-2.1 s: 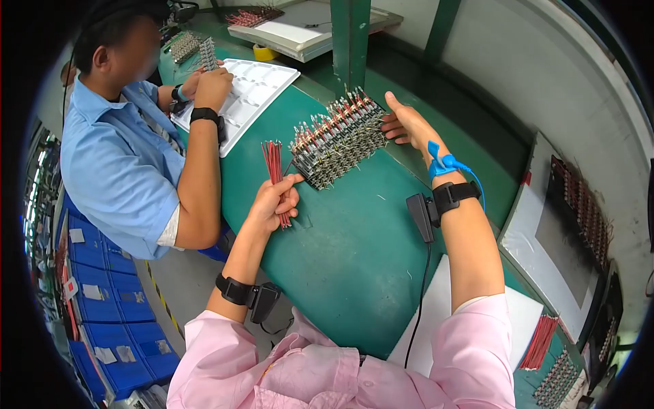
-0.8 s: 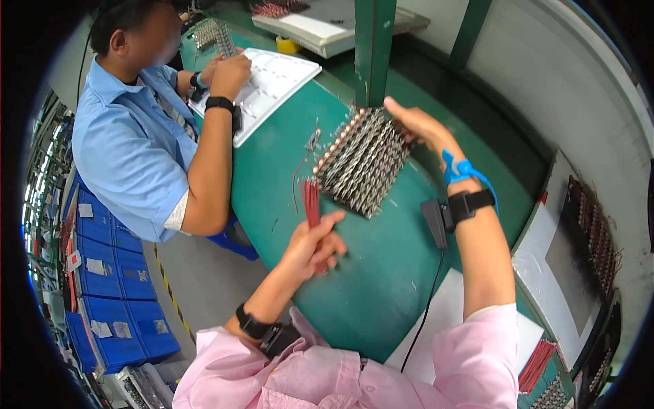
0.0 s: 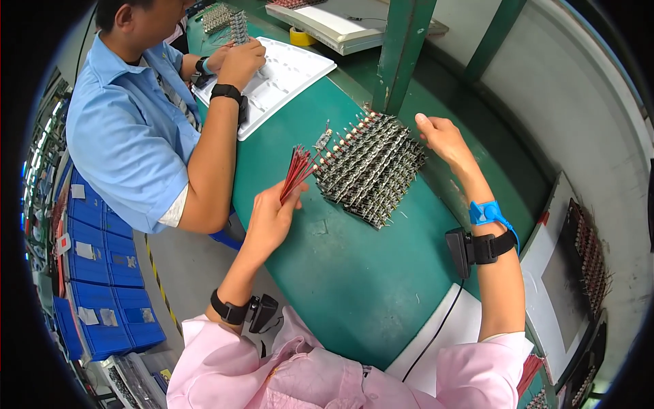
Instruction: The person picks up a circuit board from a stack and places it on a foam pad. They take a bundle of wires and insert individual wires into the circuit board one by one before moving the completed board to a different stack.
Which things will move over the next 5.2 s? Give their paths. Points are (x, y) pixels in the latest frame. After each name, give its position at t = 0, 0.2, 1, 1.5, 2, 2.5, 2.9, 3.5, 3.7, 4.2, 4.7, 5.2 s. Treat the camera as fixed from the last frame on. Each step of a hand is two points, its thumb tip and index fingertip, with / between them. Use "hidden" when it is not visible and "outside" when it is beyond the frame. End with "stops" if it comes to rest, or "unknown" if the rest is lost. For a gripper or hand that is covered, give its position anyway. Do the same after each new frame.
long circuit board strip: hidden hidden hidden hidden (393, 176) (452, 346) (454, 345) (432, 382) (442, 373) (445, 355) (445, 352) (433, 352)
bundle of red wires: (292, 182) (298, 172) (313, 159) (310, 157) (344, 201) (393, 337) (420, 377) (440, 375) (479, 352) (486, 308) (483, 311) (473, 286)
white foam pad: (450, 337) (450, 337) (450, 337) (450, 337) (450, 337) (450, 337) (450, 337) (450, 337) (450, 337) (450, 337) (450, 337) (461, 356)
left hand: (297, 187)/(304, 188) (297, 181)/(300, 183) (317, 170)/(310, 178) (311, 165)/(306, 172) (337, 217)/(331, 215) (387, 348)/(386, 340) (398, 378)/(406, 371) (421, 373)/(420, 368) (454, 350)/(463, 343) (473, 307)/(481, 307) (470, 306)/(478, 304) (456, 300)/(454, 292)
right hand: (416, 116)/(423, 131) (417, 123)/(420, 131) (391, 107)/(395, 108) (393, 96)/(392, 98) (497, 126)/(495, 125) (511, 345)/(515, 334) (499, 331)/(499, 322) outside outside (398, 386)/(415, 397) (403, 379)/(420, 391) (400, 389)/(419, 397)

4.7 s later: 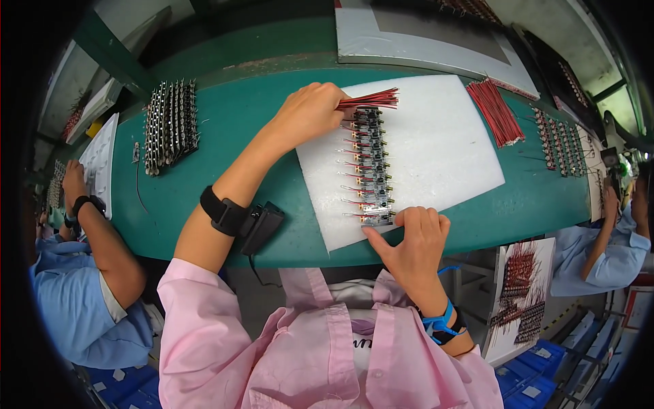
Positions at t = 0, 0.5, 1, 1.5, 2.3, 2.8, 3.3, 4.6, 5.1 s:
long circuit board strip: (372, 167) (361, 178) (368, 178) (373, 168) (365, 155) (370, 153) (370, 159) (376, 144) (376, 144)
bundle of red wires: (358, 102) (318, 98) (296, 102) (290, 135) (306, 113) (318, 112) (306, 119) (292, 182) (422, 142)
white foam pad: (402, 160) (404, 160) (409, 159) (400, 154) (395, 147) stops
single red wire: hidden hidden hidden hidden hidden hidden hidden (487, 162) (487, 139)
left hand: (338, 112)/(349, 105) (319, 122)/(314, 121) (318, 132)/(308, 135) (300, 146)/(291, 148) (305, 117)/(294, 114) (315, 121)/(303, 122) (314, 130)/(302, 136) (337, 167)/(328, 194) (417, 155)/(408, 158)
right hand: (375, 230)/(402, 222) (386, 242)/(410, 229) (401, 237)/(421, 219) (452, 197)/(458, 168) (451, 204)/(464, 178) (413, 203)/(429, 169) (423, 204)/(434, 169) (457, 166)/(457, 167) (451, 168)/(452, 170)

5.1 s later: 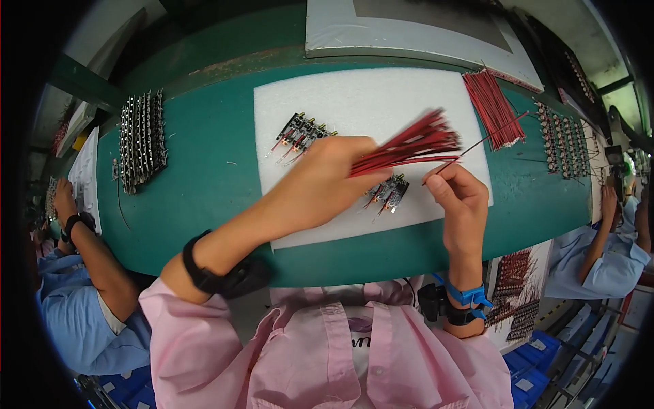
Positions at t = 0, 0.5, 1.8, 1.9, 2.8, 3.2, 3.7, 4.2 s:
bundle of red wires: (393, 152) (420, 159) (406, 247) (393, 264) (385, 260) (386, 260) (388, 260) hidden
single red wire: (476, 145) (485, 145) (452, 147) (452, 146) (441, 147) (448, 147) (441, 162) (444, 153)
left hand: (386, 170)/(378, 171) (408, 180)/(399, 186) (380, 222)/(370, 211) (373, 238)/(360, 222) (375, 234)/(361, 215) unknown
right hand: (431, 179)/(433, 182) (423, 177)/(423, 170) (414, 182)/(419, 180) stops

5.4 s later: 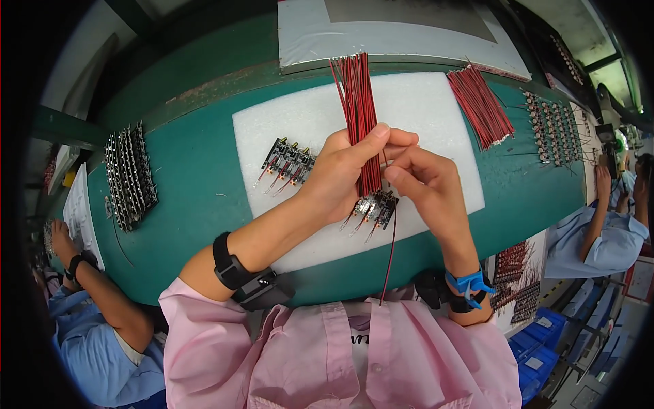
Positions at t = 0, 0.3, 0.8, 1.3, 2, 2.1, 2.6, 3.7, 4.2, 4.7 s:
bundle of red wires: (361, 125) (342, 112) (397, 149) (408, 175) (383, 142) (383, 145) (368, 289) (367, 276) (365, 276) (361, 275)
single red wire: (382, 148) (379, 128) (435, 123) (436, 156) (422, 148) (421, 149) (423, 136) (427, 142) (419, 140) (408, 146)
left hand: (385, 125)/(408, 144) (365, 117)/(383, 134) (391, 181)/(381, 186) (383, 192)/(378, 184) (378, 168)/(360, 180) (378, 168)/(360, 180) (343, 270)/(330, 254) (345, 259)/(335, 240) (340, 256)/(333, 242) (339, 254)/(332, 240)
right hand: (391, 169)/(389, 175) (396, 175)/(396, 183) (402, 173)/(405, 177) (395, 190)/(393, 184) (394, 187)/(399, 184) (395, 187)/(400, 183) (395, 186)/(403, 188) (392, 186)/(401, 188) (391, 187)/(398, 187) (391, 187)/(396, 185)

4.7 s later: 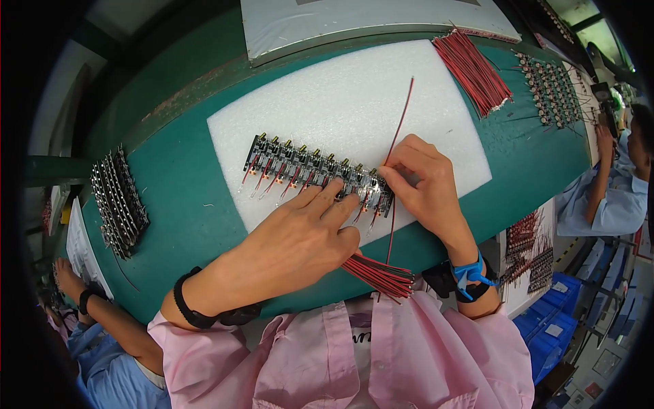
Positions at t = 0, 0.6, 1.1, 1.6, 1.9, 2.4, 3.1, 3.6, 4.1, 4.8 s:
single red wire: (402, 123) (394, 130) (398, 133) (403, 137) (403, 145) (407, 128) (391, 128) (401, 125) hidden hidden
left hand: (341, 251)/(332, 237) (343, 250)/(331, 234) (344, 249)/(332, 234) (342, 247)/(335, 235) (342, 247)/(334, 236) (342, 246)/(334, 235) (340, 245)/(334, 234) (331, 242)/(327, 230) stops

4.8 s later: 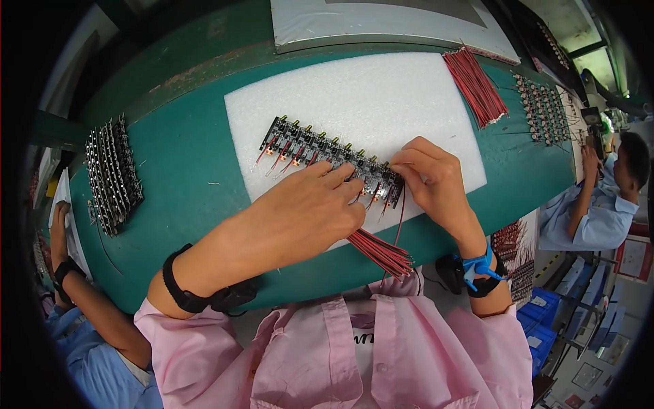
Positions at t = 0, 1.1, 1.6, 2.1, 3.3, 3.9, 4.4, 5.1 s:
bundle of red wires: (372, 247) (369, 247) (367, 249) (368, 250) (261, 174) (170, 242) (105, 252) (264, 203)
single red wire: hidden (399, 134) (379, 163) (365, 188) (375, 249) (375, 249) (375, 249) hidden
left hand: (341, 228)/(337, 217) (337, 230)/(334, 217) (336, 227)/(333, 215) (336, 230)/(334, 215) (282, 205)/(275, 218) (197, 244)/(201, 271) (113, 251)/(120, 261) (273, 275)/(286, 242)
right hand: (401, 169)/(400, 164) (401, 166)/(402, 162) (400, 168)/(398, 162) (400, 171)/(399, 166) (488, 225)/(483, 228) outside (495, 305)/(510, 237) (177, 319)/(166, 260)

